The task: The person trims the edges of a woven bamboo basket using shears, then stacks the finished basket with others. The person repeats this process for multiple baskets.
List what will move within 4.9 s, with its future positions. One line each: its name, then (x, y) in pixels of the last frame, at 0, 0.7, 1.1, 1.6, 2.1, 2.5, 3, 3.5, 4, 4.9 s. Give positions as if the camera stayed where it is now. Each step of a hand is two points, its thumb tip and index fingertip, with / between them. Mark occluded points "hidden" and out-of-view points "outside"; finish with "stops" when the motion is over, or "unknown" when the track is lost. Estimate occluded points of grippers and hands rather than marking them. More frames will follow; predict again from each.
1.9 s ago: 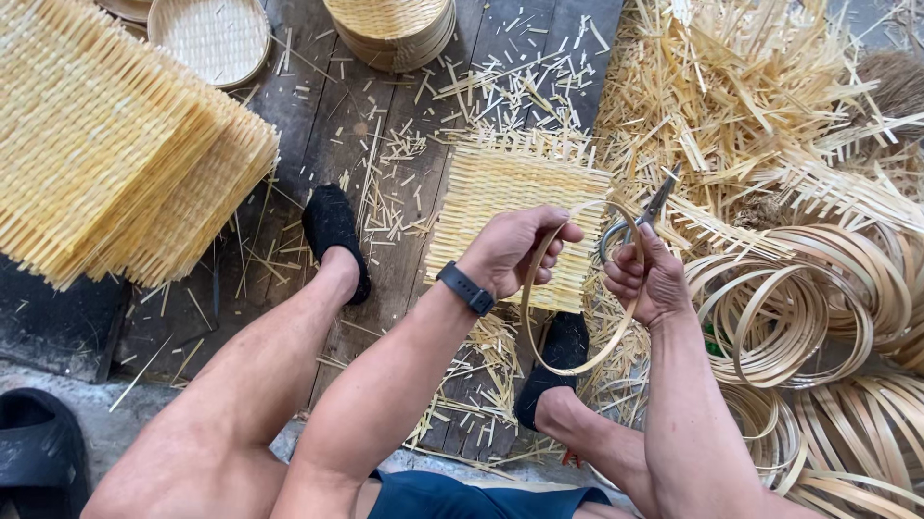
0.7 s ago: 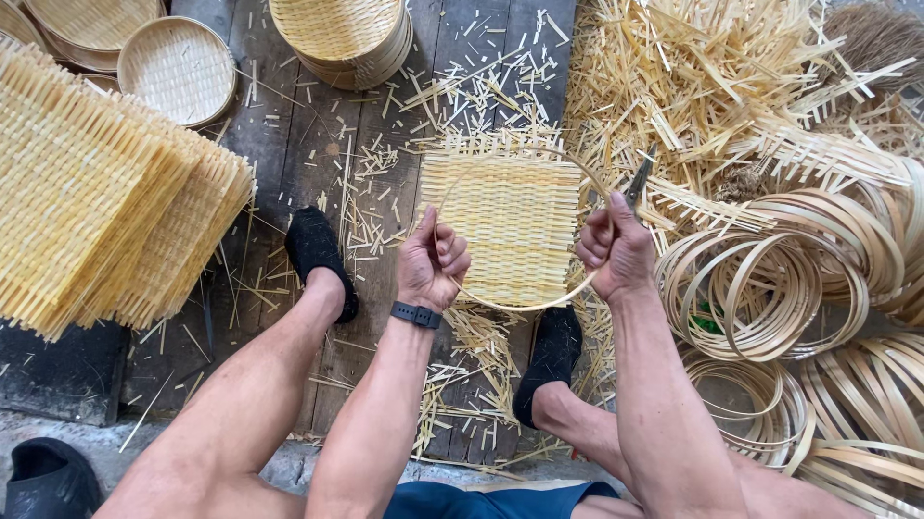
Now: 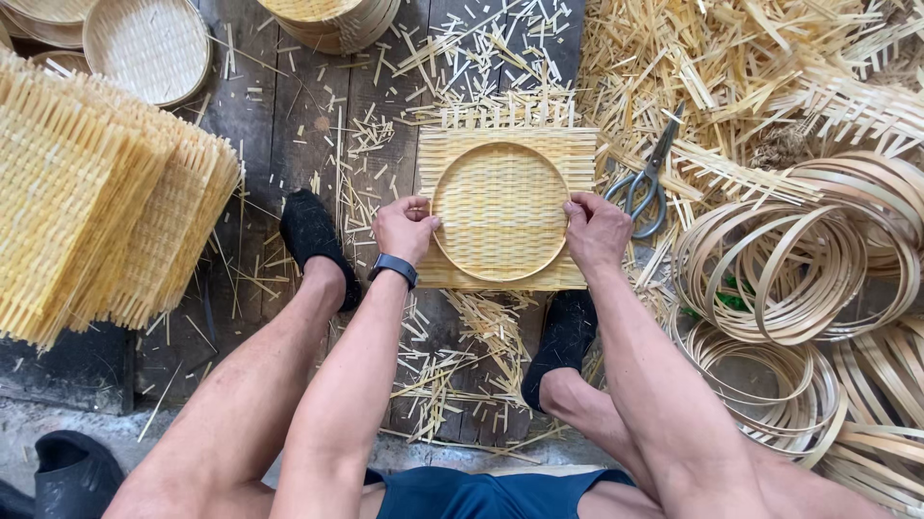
metal shears: (647, 176) (647, 176) (647, 176) (647, 176) (647, 176) (647, 176) (647, 176) (647, 176) (647, 176) (635, 192)
bamboo hoop: (500, 212) (500, 210) (502, 212) (520, 195) (520, 199) (510, 195) (503, 207) (503, 214) (506, 219) (496, 237)
woven bamboo mat: (502, 206) (502, 206) (502, 206) (519, 177) (520, 181) (511, 178) (506, 195) (507, 202) (505, 212) (509, 226)
left hand: (433, 217)/(425, 200) (439, 216)/(431, 201) (441, 206)/(431, 202) (508, 137)/(507, 134) (511, 136)/(508, 133) (515, 127)/(512, 128) (515, 136)/(492, 158) (507, 136)/(490, 140) (449, 171)/(453, 190) (457, 274)/(476, 264)
right hand: (569, 202)/(573, 195) (568, 195)/(573, 195) (567, 196)/(574, 198) (486, 242)/(473, 197) (487, 244)/(475, 208) (522, 143)/(527, 120) (542, 143)/(548, 173) (533, 114)/(526, 126) (464, 143)/(480, 155) (608, 233)/(625, 227)

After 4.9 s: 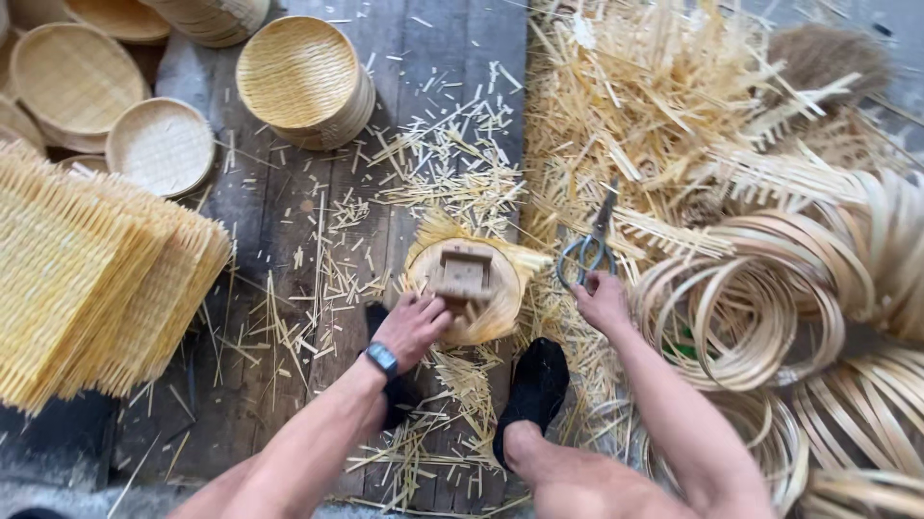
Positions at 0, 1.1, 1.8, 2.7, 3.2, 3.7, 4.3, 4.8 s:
metal shears: (595, 242) (533, 272) (546, 256) (543, 247) (545, 251) (554, 261) (535, 254) (525, 253)
bamboo hoop: (463, 290) (467, 268) (482, 279) (480, 269) (475, 273) stops
woven bamboo mat: (469, 281) (467, 265) (480, 275) (480, 265) (475, 270) (471, 274) stops
round wooden mold with handle: (465, 281) (469, 264) (486, 276) (485, 270) (477, 275) stops
left hand: (429, 325)/(445, 315) (505, 278)/(456, 240) (506, 301)/(497, 243) (489, 301)/(482, 235) (493, 307)/(495, 237) (476, 302)/(493, 239) (463, 308)/(508, 272) (494, 307)/(477, 237)
right hand: (573, 281)/(590, 275) (544, 297)/(565, 284) (563, 270)/(585, 257) (569, 262)/(579, 249) (577, 254)/(580, 244) (589, 255)/(588, 247) (553, 261)/(569, 245) (567, 256)/(571, 246)

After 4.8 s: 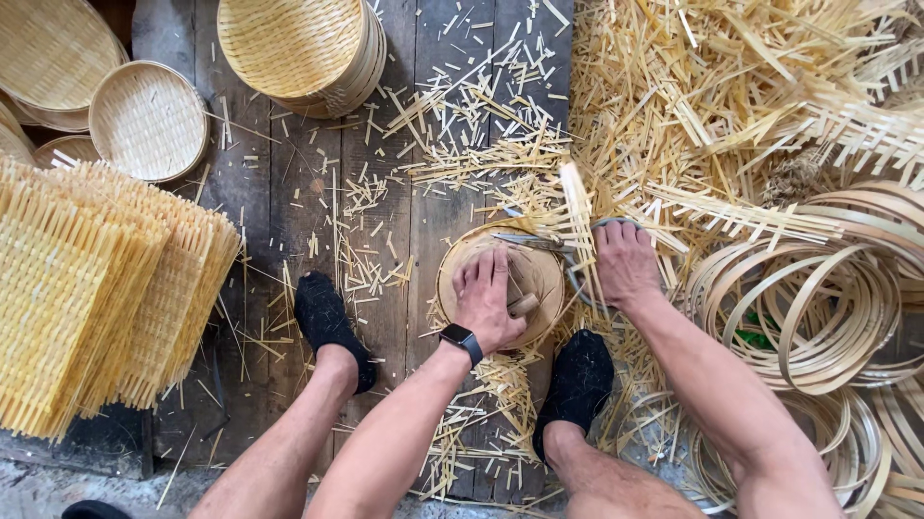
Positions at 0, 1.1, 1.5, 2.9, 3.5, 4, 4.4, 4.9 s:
metal shears: (557, 247) (598, 230) (645, 210) stops
bamboo hoop: (500, 288) (490, 292) (501, 299) (505, 277) (505, 282) (521, 269) (462, 275) (459, 241)
woven bamboo mat: (500, 287) (490, 292) (501, 299) (505, 277) (501, 279) (518, 266) (462, 275) (459, 241)
round wooden mold with handle: (505, 290) (495, 293) (501, 300) (503, 278) (528, 285) (536, 285) (623, 283) (619, 286)
left hand: (524, 317)/(503, 242) (490, 340)/(532, 279) (512, 245)/(501, 234) (474, 321)/(484, 321) (490, 307)/(477, 281) (506, 277)/(498, 250) (404, 241)/(416, 253) (474, 301)/(488, 281)
right hand: (606, 251)/(612, 239) (616, 245)/(632, 245) (571, 282)/(578, 270) (548, 315)/(545, 313) (518, 310)/(563, 268) (534, 306)/(558, 273) (658, 314)/(636, 276) (659, 312)/(644, 275)

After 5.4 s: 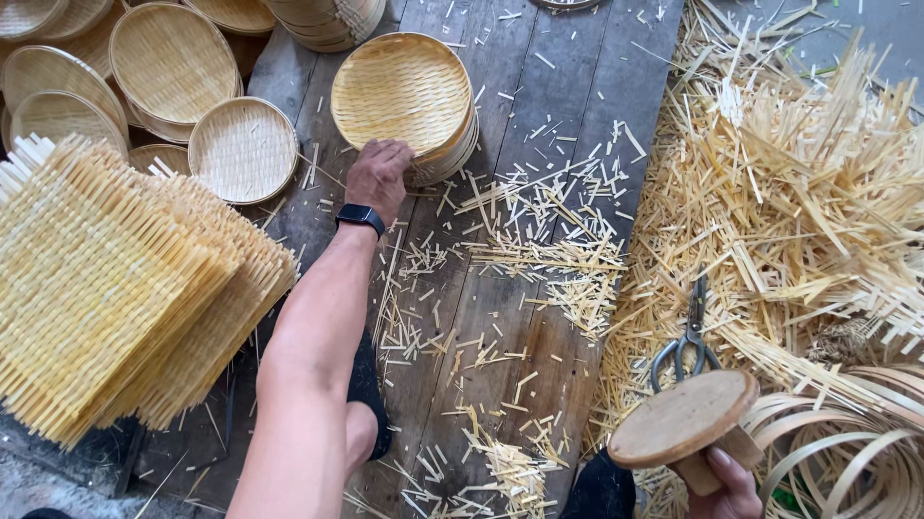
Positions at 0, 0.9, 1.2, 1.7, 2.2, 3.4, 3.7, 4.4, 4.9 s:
woven bamboo mat: (401, 95) (410, 113) stops
round wooden mold with handle: (683, 420) (532, 369) (526, 366) (526, 366) hidden hidden hidden hidden hidden
woven bamboo mat: (90, 285) (90, 285) (105, 255) (145, 225) (537, 362) (553, 365) stops
bamboo hoop: hidden hidden hidden hidden hidden outside outside (603, 428) (579, 397)
left hand: (394, 160)/(412, 149) (467, 335)/(456, 296) (187, 330)/(88, 245) (110, 317)/(116, 321) (528, 473)/(539, 434) (449, 316)/(413, 289) outside/(709, 486) (507, 330)/(501, 366) (481, 325)/(484, 354)
right hand: (719, 454)/(722, 415) (588, 394)/(574, 392) (602, 419)/(585, 415) (590, 417)/(576, 414) (595, 398)/(601, 386) outside outside (743, 377)/(740, 428) (720, 371)/(698, 409)

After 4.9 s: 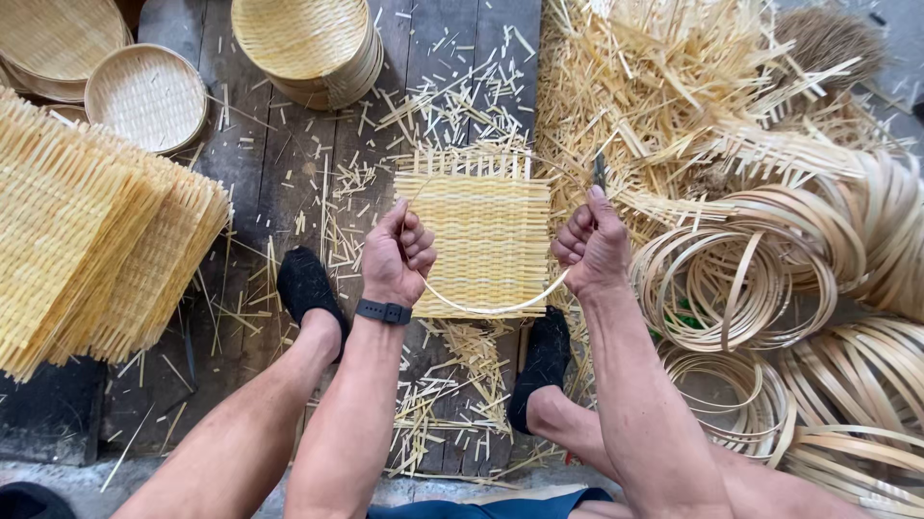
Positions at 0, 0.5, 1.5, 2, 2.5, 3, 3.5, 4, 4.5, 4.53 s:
metal shears: (599, 173) (599, 173) (599, 173) (599, 173) (599, 173) (599, 173) (599, 173) (599, 173) (600, 220) (599, 219)
round wooden mold with handle: hidden hidden hidden hidden hidden hidden hidden (517, 231) (466, 257) (467, 255)
woven bamboo mat: (474, 238) (474, 238) (474, 238) (474, 238) (480, 205) (477, 223) (475, 256) (524, 226) (473, 248) (474, 247)
bamboo hoop: (494, 238) (469, 248) (472, 246) (473, 243) (480, 226) (478, 242) (473, 263) (515, 230) (460, 263) (461, 262)
left hand: (400, 198)/(407, 221) (409, 240)/(404, 227) (414, 243)/(405, 241) (415, 242)/(399, 225) (466, 178)/(467, 181) (472, 181)/(476, 181) (472, 191)/(465, 207) (503, 241)/(494, 223) (470, 303)/(444, 246) (476, 300)/(446, 238)
right hand: (596, 184)/(586, 221) (528, 246)/(532, 232) (531, 239)/(538, 229) (513, 232)/(527, 206) (439, 299)/(441, 246) (473, 233)/(476, 206) (502, 198)/(496, 209) (650, 262)/(661, 278) (576, 264)/(615, 251) (576, 264)/(611, 253)

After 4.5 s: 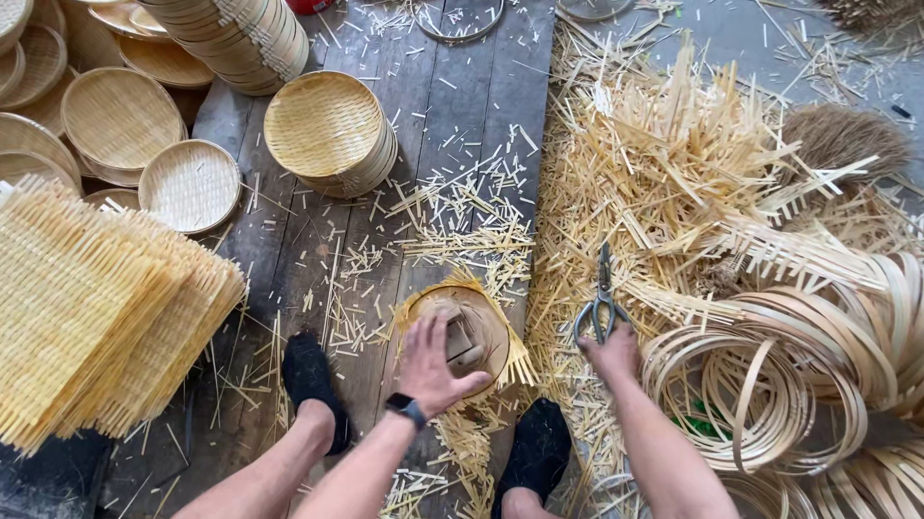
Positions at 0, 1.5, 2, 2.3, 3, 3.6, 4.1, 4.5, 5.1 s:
metal shears: (603, 298) (547, 314) (553, 314) (548, 317) (548, 323) (539, 321) (538, 318) (537, 318) (544, 318)
round wooden mold with handle: (459, 337) (474, 328) (469, 336) (468, 342) (477, 345) (466, 334) (471, 341) stops
bamboo hoop: (456, 342) (471, 329) (466, 335) (465, 340) (474, 345) (462, 334) (469, 340) stops
left hand: (471, 380)/(442, 319) (486, 358)/(484, 297) (465, 374)/(494, 312) (470, 386)/(502, 325) (501, 380)/(492, 318) (491, 365)/(460, 291) (474, 385)/(484, 314) (492, 376)/(491, 307) (485, 372)/(494, 307)
right hand: (583, 343)/(620, 332) (566, 322)/(576, 315) (568, 320)/(585, 317) (560, 317)/(574, 315) (559, 333)/(578, 324) (565, 327)/(574, 317) (552, 322)/(573, 313) (560, 334)/(577, 321) (569, 322)/(581, 321)

